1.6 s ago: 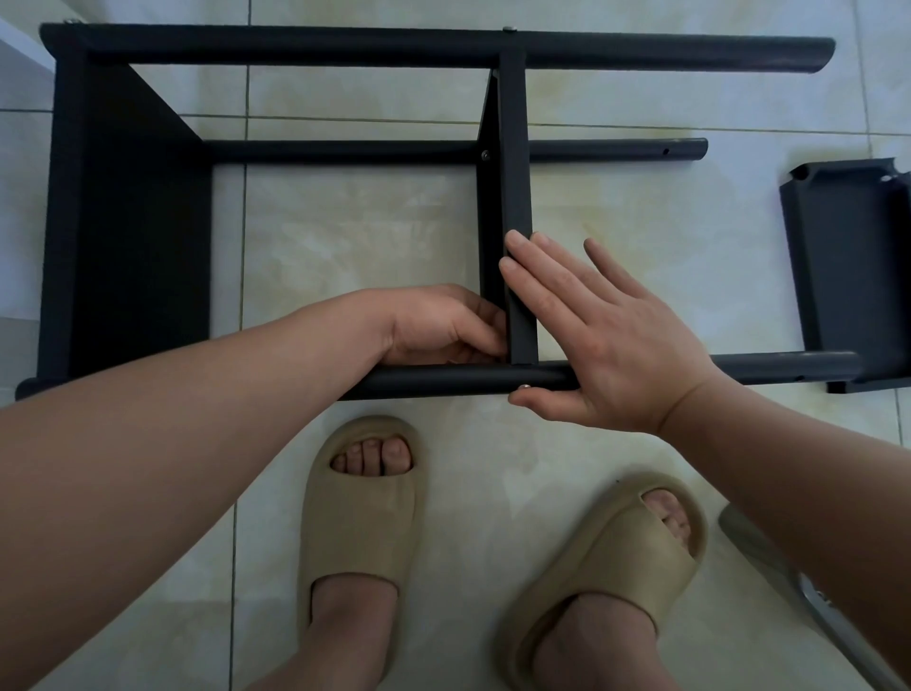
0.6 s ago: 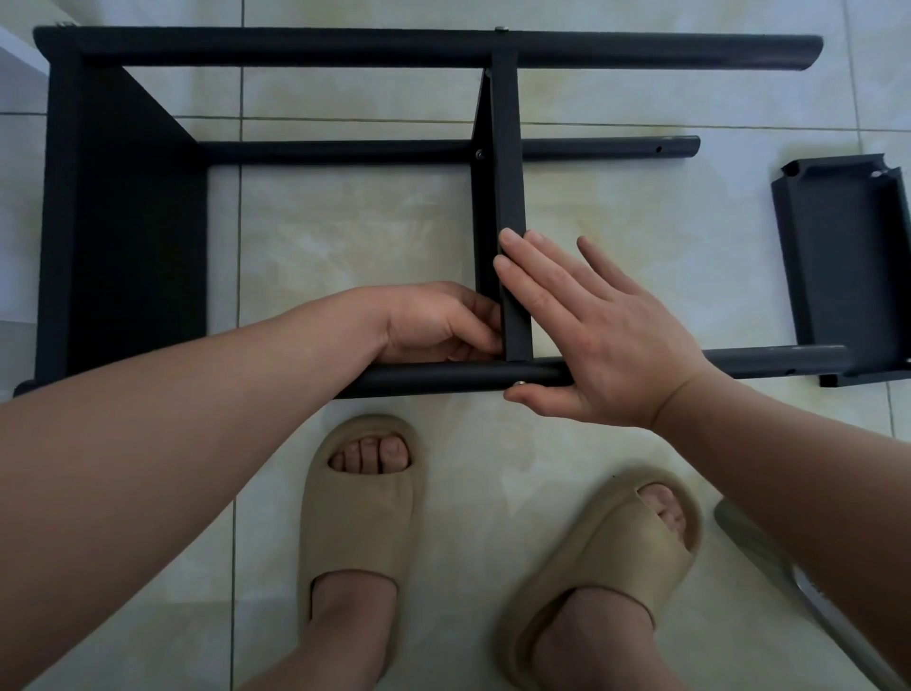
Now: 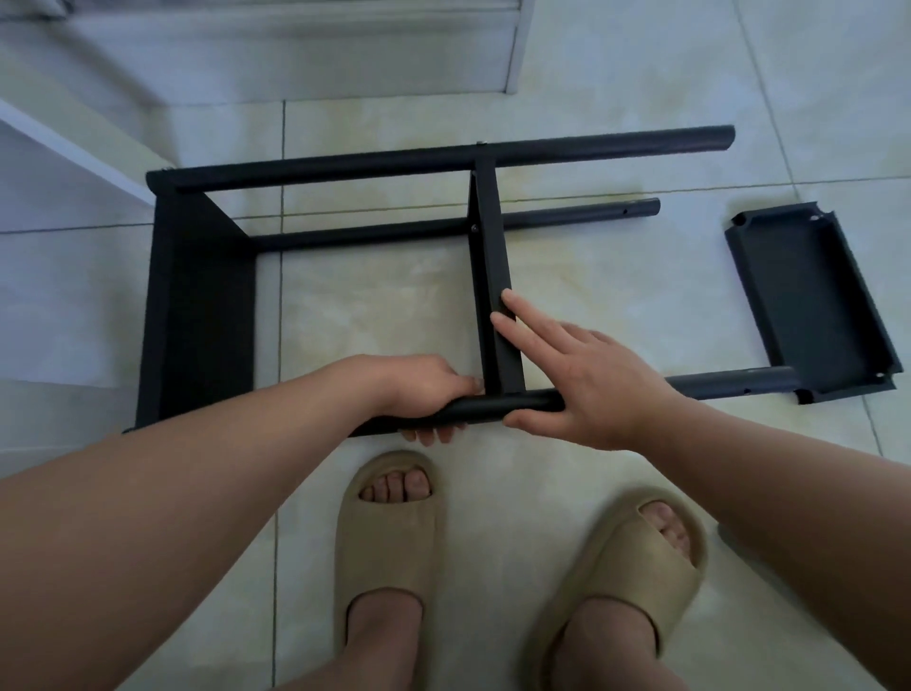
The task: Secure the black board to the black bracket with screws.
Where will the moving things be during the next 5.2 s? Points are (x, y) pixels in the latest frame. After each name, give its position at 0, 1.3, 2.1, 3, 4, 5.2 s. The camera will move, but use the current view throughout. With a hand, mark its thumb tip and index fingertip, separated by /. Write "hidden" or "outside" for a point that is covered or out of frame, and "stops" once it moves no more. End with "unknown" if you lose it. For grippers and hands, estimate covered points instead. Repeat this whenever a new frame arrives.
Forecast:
black metal rack frame with shelves: (491, 278) (531, 270) stops
left hand: (484, 383)/(461, 422) (471, 150)/(473, 106) (679, 194)/(678, 64) (830, 603)/(864, 551) (790, 572)/(784, 565) (899, 479)/(863, 494)
right hand: (504, 414)/(497, 311) (635, 209)/(699, 90) (865, 275)/outside outside (856, 549)/(853, 533) outside

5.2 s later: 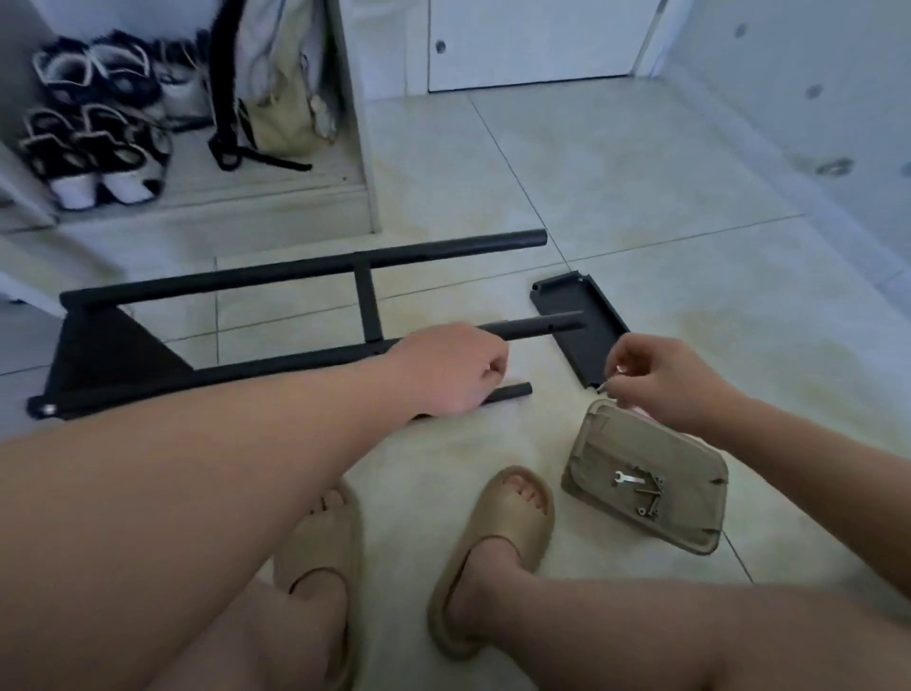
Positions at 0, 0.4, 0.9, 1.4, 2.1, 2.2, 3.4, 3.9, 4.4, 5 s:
black metal rack frame with shelves: (367, 311) (367, 311) (378, 326) (415, 415) (427, 421) (427, 415) (426, 423) (425, 423) (421, 402) (358, 327)
long silver screw: (608, 382) (413, 374) (420, 372) (460, 527) (452, 525) (449, 522) (431, 521) (433, 519) (394, 443) (356, 371)
left hand: (495, 366)/(495, 379) (324, 318)/(318, 326) (372, 345)/(357, 371) (410, 525)/(405, 504) (422, 502)/(411, 492) (426, 499)/(417, 479) (414, 511)/(418, 504) (413, 503)/(425, 498) (406, 464)/(418, 457) (332, 365)/(341, 372)
right hand: (609, 390)/(613, 385) (437, 365)/(418, 367) (445, 379)/(435, 373) (479, 531)/(474, 524) (470, 529)/(468, 529) (466, 527)/(465, 526) (442, 522)/(444, 528) (438, 509)/(442, 520) (427, 468)/(445, 452) (356, 364)/(376, 357)

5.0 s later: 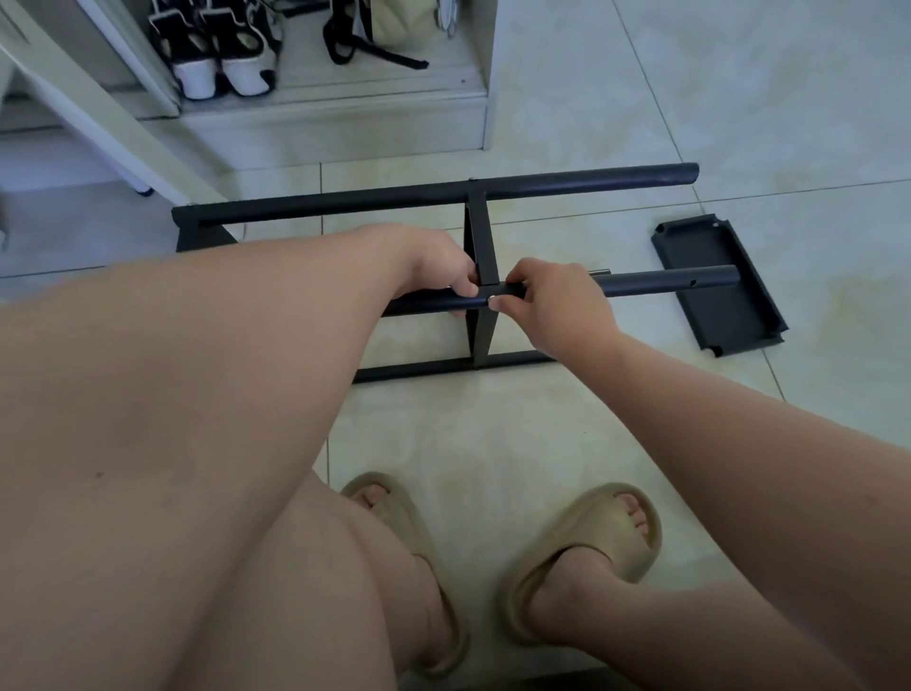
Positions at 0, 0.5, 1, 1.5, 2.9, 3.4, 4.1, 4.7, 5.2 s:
black metal rack frame with shelves: (481, 254) (475, 258) (475, 258) (475, 258) (475, 258) (475, 258) (475, 258) (482, 267) (533, 349)
left hand: (469, 292)/(473, 301) (506, 268)/(503, 249) (730, 389)/(720, 366) (734, 483)/(748, 458) (705, 361)/(701, 373) (539, 219)/(604, 293) (427, 243)/(453, 235) (459, 286)/(464, 301) (515, 387)/(508, 401)
right hand: (493, 294)/(511, 289) (584, 339)/(590, 267) (833, 440)/(836, 367) (782, 482)/(769, 461) (822, 368)/(825, 364) (611, 269)/(608, 265) (509, 288)/(521, 244) (486, 309)/(505, 304) (530, 422)/(542, 397)

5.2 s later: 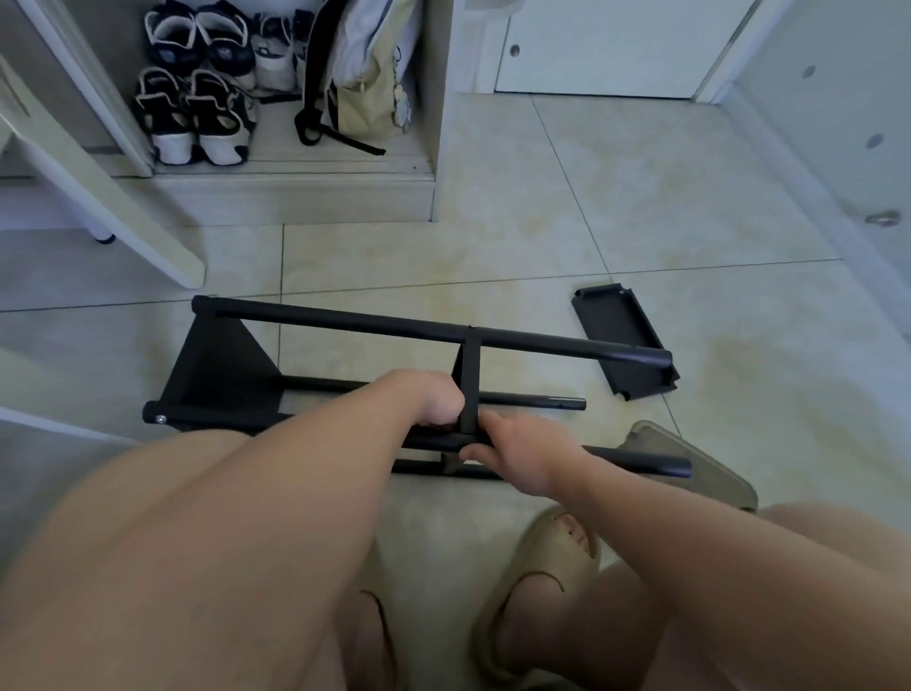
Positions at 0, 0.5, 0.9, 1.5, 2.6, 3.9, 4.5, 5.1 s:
black metal rack frame with shelves: (467, 388) (478, 424) stops
left hand: (449, 416)/(443, 427) (459, 461)/(459, 470) (455, 456)/(468, 467) (462, 459)/(467, 464) (461, 462)/(476, 467) (474, 468)/(480, 477) stops
right hand: (460, 444)/(472, 426) (478, 496)/(506, 435) (479, 490)/(497, 382) (479, 485)/(495, 385) (478, 485)/(496, 398) (477, 485)/(491, 385) stops

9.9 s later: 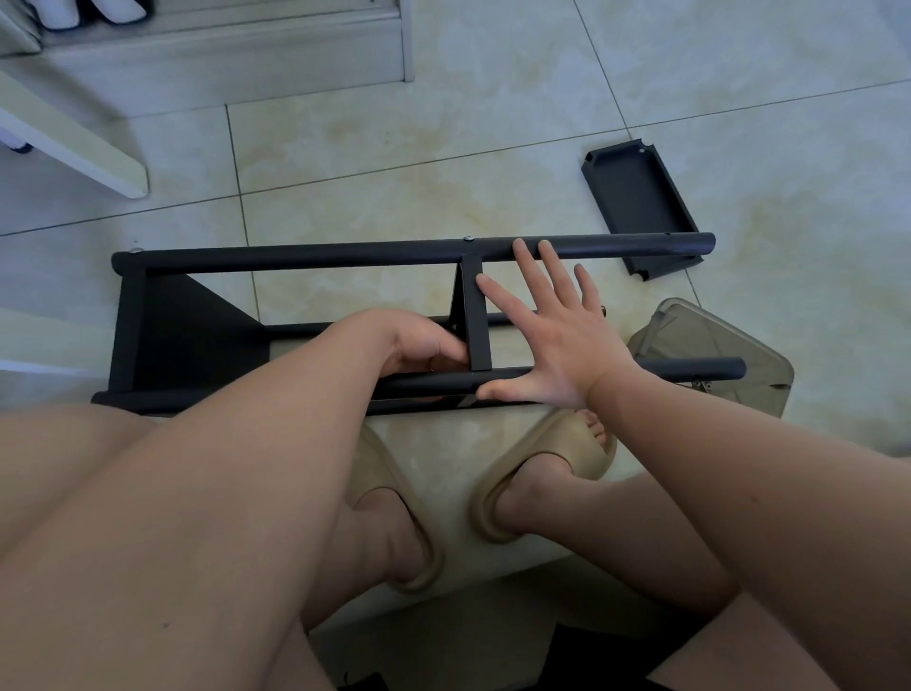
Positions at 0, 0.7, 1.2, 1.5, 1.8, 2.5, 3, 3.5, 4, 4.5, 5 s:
right hand: (474, 390)/(482, 273) (474, 390)/(482, 273) (469, 393)/(461, 265) stops

